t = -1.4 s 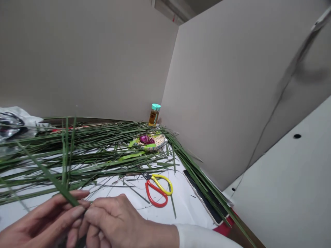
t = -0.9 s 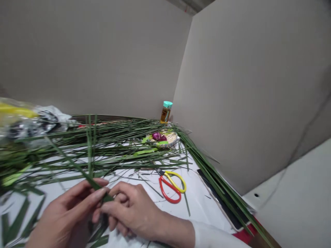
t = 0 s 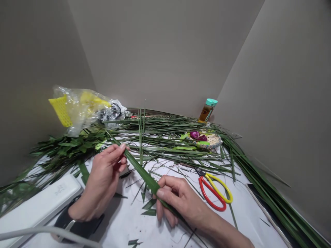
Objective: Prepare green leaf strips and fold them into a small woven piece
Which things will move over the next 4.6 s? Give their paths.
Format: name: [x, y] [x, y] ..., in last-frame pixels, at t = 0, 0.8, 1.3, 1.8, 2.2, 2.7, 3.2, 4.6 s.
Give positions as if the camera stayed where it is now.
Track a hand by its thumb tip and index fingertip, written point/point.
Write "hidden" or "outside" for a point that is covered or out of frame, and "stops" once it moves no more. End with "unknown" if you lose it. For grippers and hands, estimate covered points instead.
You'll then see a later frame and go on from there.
long green leaf blade: [144, 174] [136, 175] [141, 174] [166, 128] [169, 122] stops
small bunch of narrow green leaf strips: [141, 136] [141, 136] [141, 136] [141, 136] [141, 136] [146, 121] [153, 154] [137, 151]
left hand: [132, 145]/[122, 153] [117, 138]/[106, 147] [133, 145]/[129, 151] [143, 152]/[142, 152] [143, 162]/[146, 159] [135, 149]/[138, 151] [158, 168]/[156, 176] [146, 157]/[145, 159]
right hand: [154, 188]/[159, 198] [152, 192]/[151, 185] [156, 191]/[155, 190] [173, 135]/[172, 141] [143, 137]/[144, 138] [140, 123]/[142, 128] [151, 188]/[153, 188] [163, 183]/[157, 185]

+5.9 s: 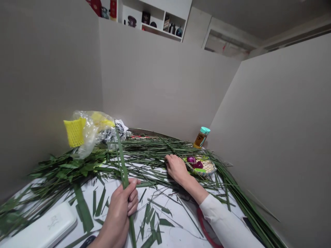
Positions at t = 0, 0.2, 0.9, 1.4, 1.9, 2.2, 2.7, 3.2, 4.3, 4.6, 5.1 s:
small bunch of narrow green leaf strips: [124, 176] [125, 176] [131, 173] [140, 173] [140, 170] [139, 169] [131, 168] [108, 157] [158, 154] stops
long green leaf blade with thin midrib: hidden [179, 173] [155, 208] [161, 203] [162, 201] [163, 200] [157, 200] [150, 201] [181, 182] [168, 191] [160, 228]
left hand: [142, 178]/[137, 185] [142, 177]/[140, 184] [154, 182]/[145, 190] [159, 186]/[158, 190] [163, 188]/[158, 195] [162, 190]/[158, 195] [153, 182]/[145, 192] [136, 167]/[127, 176] [167, 159]/[167, 159] [168, 182]/[166, 184] [159, 220]/[155, 234]
right hand: [163, 163]/[165, 160] [166, 156]/[164, 158] [154, 212]/[155, 223] [163, 206]/[161, 213] [164, 200]/[162, 210] [167, 197]/[163, 206] [160, 203]/[159, 215] [158, 212]/[158, 221] [179, 180]/[178, 177] [175, 200]/[170, 194] [178, 233]/outside

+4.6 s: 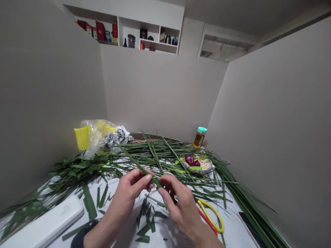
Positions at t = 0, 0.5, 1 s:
long green leaf blade with thin midrib: [155, 181] [144, 207] [126, 227]
left hand: [154, 173]/[153, 175] [141, 200]/[139, 211] [108, 216]/[103, 209]
right hand: [161, 188]/[156, 184] [159, 213]/[161, 225] outside

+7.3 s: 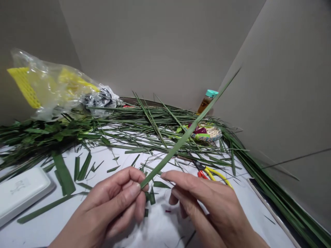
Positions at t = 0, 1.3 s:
long green leaf blade with thin midrib: [178, 145] [191, 193]
left hand: [146, 183]/[145, 185] [144, 181]/[143, 194]
right hand: [180, 187]/[163, 186] [188, 183]/[173, 185]

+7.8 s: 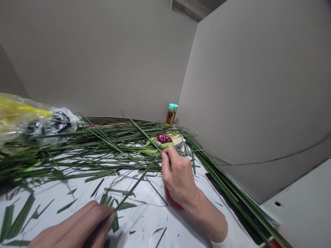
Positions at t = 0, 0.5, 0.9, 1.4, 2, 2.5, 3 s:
long green leaf blade with thin midrib: [137, 183] [162, 229] [108, 218] [135, 201] [156, 160] [148, 162] [152, 165]
right hand: [166, 154]/[162, 158] [172, 140]/[171, 146] [130, 207]/[131, 223] [139, 188]/[135, 201] [144, 180]/[136, 189] [139, 193]/[127, 191] [135, 207]/[126, 221]

